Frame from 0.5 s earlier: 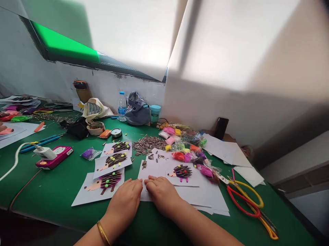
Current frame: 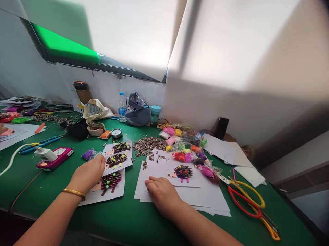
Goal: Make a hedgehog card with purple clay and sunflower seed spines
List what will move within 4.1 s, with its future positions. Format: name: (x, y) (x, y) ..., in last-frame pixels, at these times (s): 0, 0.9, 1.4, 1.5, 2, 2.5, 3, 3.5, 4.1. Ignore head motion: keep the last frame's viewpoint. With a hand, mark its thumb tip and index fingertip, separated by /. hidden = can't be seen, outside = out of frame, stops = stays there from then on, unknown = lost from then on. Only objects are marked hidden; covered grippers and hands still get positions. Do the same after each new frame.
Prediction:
right hand: (153, 191)/(145, 186) (153, 191)/(145, 186) (152, 190)/(145, 186) (152, 190)/(145, 186) (152, 190)/(145, 186) (161, 178)/(159, 179) (189, 166)/(186, 165) (194, 164)/(192, 163) (198, 163)/(195, 163)

